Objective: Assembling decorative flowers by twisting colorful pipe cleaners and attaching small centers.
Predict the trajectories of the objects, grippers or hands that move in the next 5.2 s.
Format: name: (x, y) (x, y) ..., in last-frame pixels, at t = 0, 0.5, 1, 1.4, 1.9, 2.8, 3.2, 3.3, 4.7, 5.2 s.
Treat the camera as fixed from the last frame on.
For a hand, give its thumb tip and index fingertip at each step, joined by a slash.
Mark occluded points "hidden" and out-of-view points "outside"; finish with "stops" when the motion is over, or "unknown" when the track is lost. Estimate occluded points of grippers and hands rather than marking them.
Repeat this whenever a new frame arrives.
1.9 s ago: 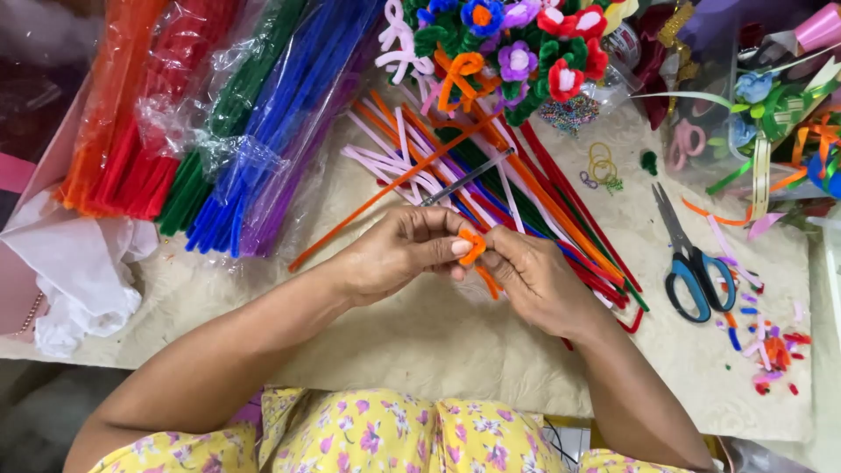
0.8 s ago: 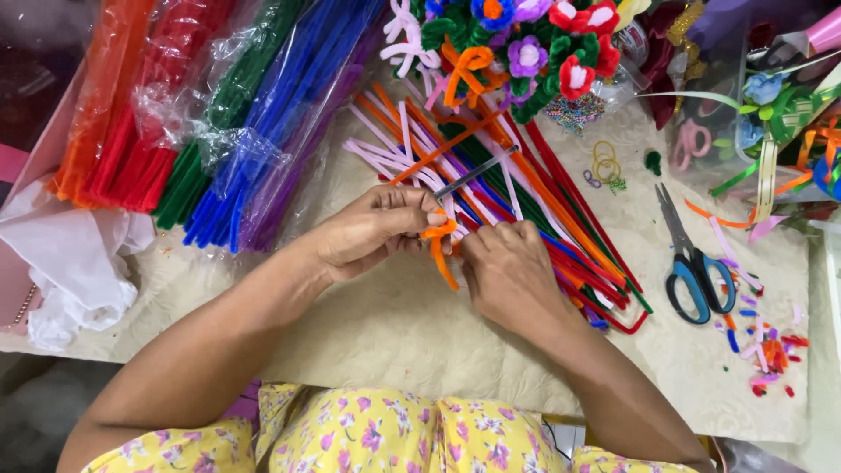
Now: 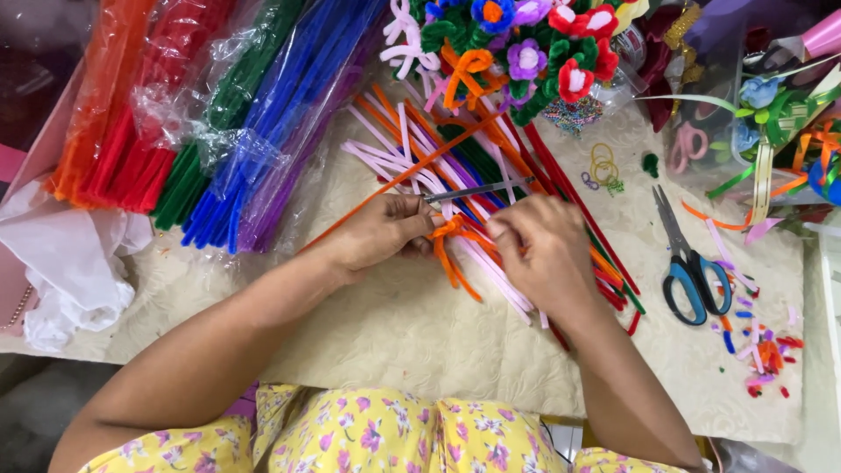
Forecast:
left hand: (440, 226)/(443, 230) (440, 217)/(441, 222) (439, 213)/(442, 218) (439, 212)/(443, 219) (441, 211)/(442, 218) (443, 214)/(443, 213) (441, 214)/(442, 213) (440, 214)/(442, 214) (443, 216)/(444, 215) (439, 215)/(447, 197)
right hand: (496, 230)/(494, 226) (509, 233)/(498, 217) (545, 206)/(538, 198) (562, 197)/(557, 194) (546, 202)/(545, 195) (549, 199)/(549, 193) (559, 192)/(571, 182) (559, 193)/(570, 183) (559, 186)/(564, 186) (567, 191)/(567, 186)

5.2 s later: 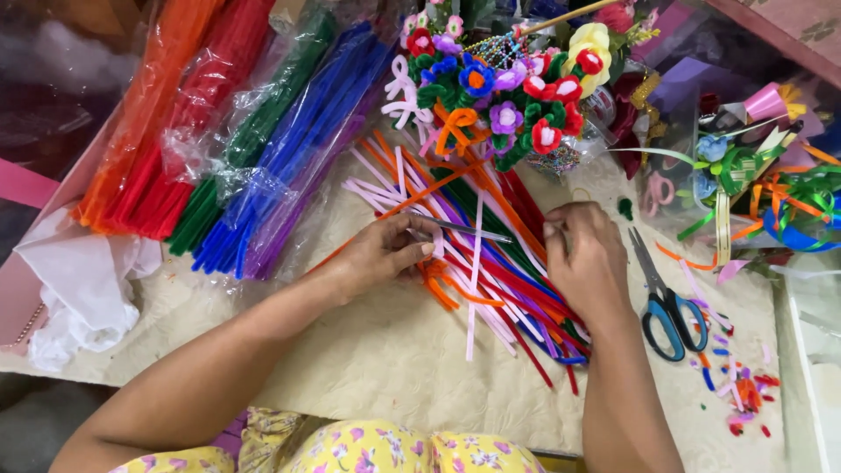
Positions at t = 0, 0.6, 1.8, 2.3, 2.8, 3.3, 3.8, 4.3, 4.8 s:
orange pipe cleaner flower: (431, 267) (432, 268) (445, 247) hidden hidden hidden hidden hidden hidden
light pink pipe cleaner: (474, 272) (474, 272) (545, 250) (533, 239) (574, 241) (548, 285) (556, 249) (503, 290) (443, 249)
thin metal tweezers: (464, 229) (462, 220) (469, 271) (469, 271) (469, 271) (469, 271) (469, 271) hidden hidden
left hand: (430, 248)/(438, 232) (431, 249)/(441, 229) (444, 255)/(452, 238) (450, 243)/(451, 232) (419, 260)/(424, 260) (438, 225)/(456, 182) (446, 204)/(435, 196) (453, 229)/(483, 226) (488, 211)/(493, 235)
right hand: (547, 229)/(547, 224) (517, 246)/(512, 238) (549, 240)/(529, 250) (538, 260)/(524, 241) (586, 255)/(571, 259) (554, 295)/(540, 298) (631, 332)/(603, 328) (539, 317)/(513, 318) (537, 223)/(525, 198)

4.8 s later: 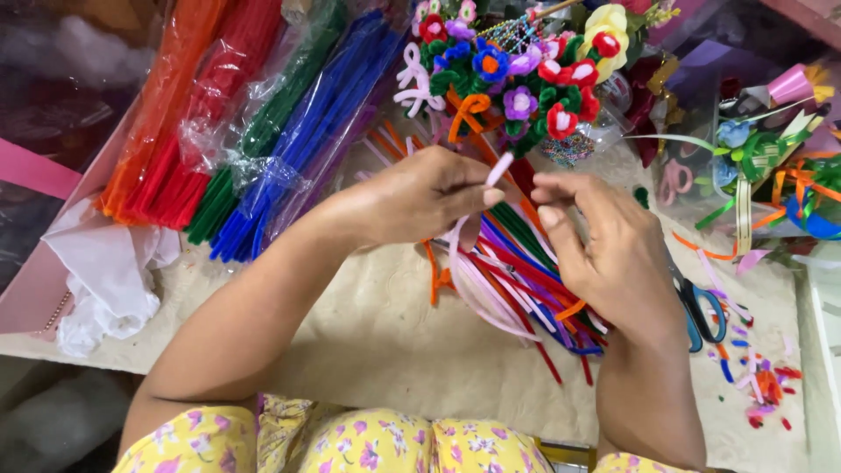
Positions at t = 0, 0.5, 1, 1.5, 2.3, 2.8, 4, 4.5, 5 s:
light pink pipe cleaner: (457, 236) (507, 211) (523, 203) (519, 198) (403, 285) (417, 274) (413, 287) (414, 282) (424, 277)
left hand: (503, 198)/(508, 222) (506, 225)/(458, 232) (515, 203)/(499, 213) (504, 218)/(494, 220) (528, 197)/(534, 208) (528, 189)/(540, 213) (541, 208)/(548, 233) (541, 215)/(538, 237) (551, 217)/(542, 239)
right hand: (553, 209)/(540, 184) (527, 198)/(524, 207) (542, 202)/(541, 212) (527, 207)/(525, 200) (546, 190)/(539, 202) (568, 178)/(552, 176) (566, 193)/(557, 203) (571, 216)/(561, 210) (562, 208)/(561, 219)

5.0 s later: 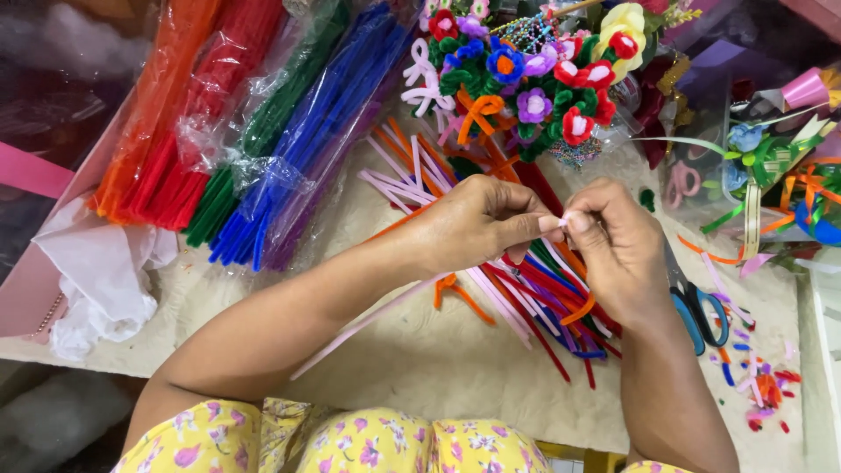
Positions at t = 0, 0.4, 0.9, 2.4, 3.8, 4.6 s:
light pink pipe cleaner: (427, 282) (428, 279) (550, 237) (539, 255) (549, 246) (549, 232)
left hand: (560, 223)/(549, 245) (556, 225)/(545, 242) (541, 233)/(543, 244) (519, 251)/(508, 260) (534, 252)/(535, 257) (554, 237)/(547, 247)
right hand: (571, 213)/(569, 224) (583, 213)/(575, 215) (556, 235)/(564, 243) (555, 252)/(559, 268) (553, 230)/(542, 252) (555, 220)/(541, 239)

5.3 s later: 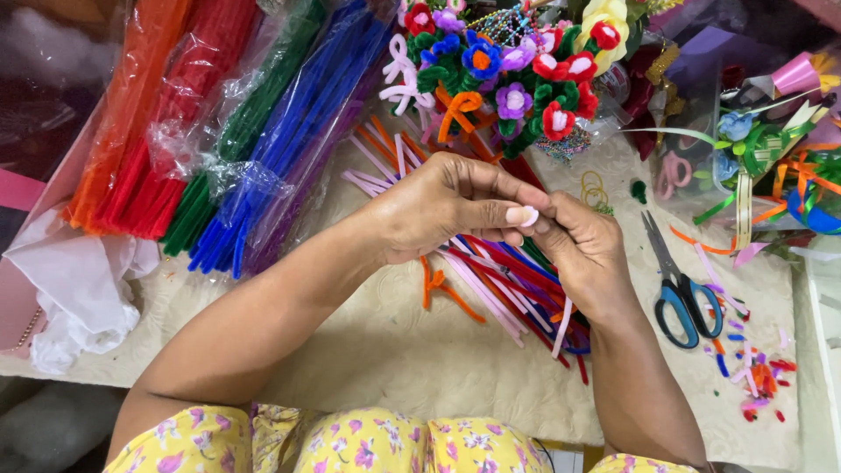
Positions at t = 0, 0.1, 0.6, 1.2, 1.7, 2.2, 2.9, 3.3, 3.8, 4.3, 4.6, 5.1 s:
orange pipe cleaner flower: hidden hidden hidden hidden hidden hidden (411, 240) (430, 234) (458, 226) (525, 208) (543, 200) (537, 202)
light pink pipe cleaner: (528, 217) (527, 219) (507, 238) (504, 219) (519, 210) (519, 218) (592, 178) (622, 165) (580, 191) (560, 188) (581, 179) (571, 185)
left hand: (532, 219)/(544, 205) (529, 223)/(539, 209) (517, 230)/(520, 221) (511, 214)/(507, 219) (525, 209)/(533, 200) (520, 218)/(521, 218) (495, 191)/(494, 192) (437, 250)/(407, 245) (446, 225)/(445, 229) (513, 222)/(500, 220) (543, 214)/(532, 171) (535, 213)/(542, 201)
right hand: (534, 210)/(518, 223) (533, 217)/(519, 231) (523, 213)/(520, 233) (517, 215)/(516, 235) (529, 206)/(523, 227) (517, 213)/(510, 234) (583, 189)/(574, 190) (605, 182)/(592, 191) (568, 208)/(564, 207) (539, 213)/(542, 222) (558, 204)/(555, 208) (549, 203)/(550, 220)

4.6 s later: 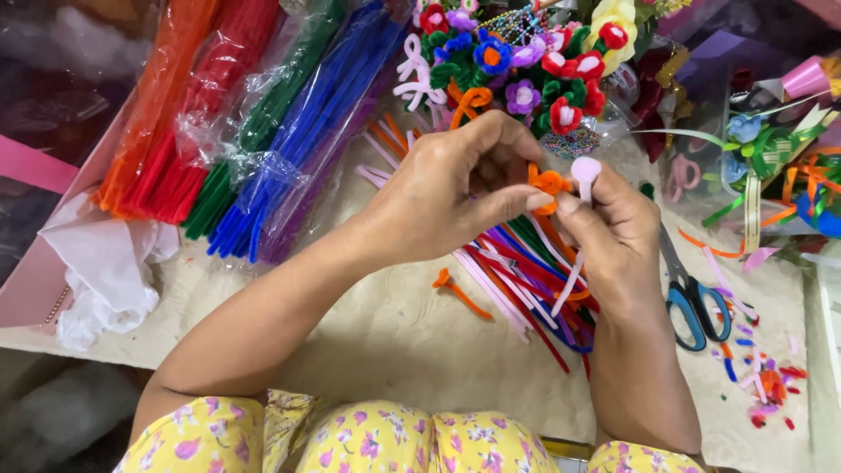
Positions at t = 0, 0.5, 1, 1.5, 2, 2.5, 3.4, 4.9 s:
orange pipe cleaner flower: (548, 189) (542, 191) (537, 193) (522, 189) (517, 212) (530, 197) (521, 192) (522, 173)
light pink pipe cleaner: (586, 173) (577, 178) (576, 178) (555, 176) (522, 222) (541, 202) (576, 175) (524, 207)
left hand: (548, 202)/(538, 161) (540, 202)/(547, 190) (534, 183)/(536, 187) (523, 179)/(531, 192) (520, 199)/(530, 210) (527, 182)/(547, 187) (520, 176)/(525, 181) (519, 189)/(531, 174)
right hand: (564, 197)/(560, 202) (554, 196)/(556, 213) (551, 198)/(554, 208) (571, 191)/(543, 200) (540, 206)/(538, 213) (545, 193)/(560, 215) (559, 195)/(551, 188) (543, 194)/(545, 208)

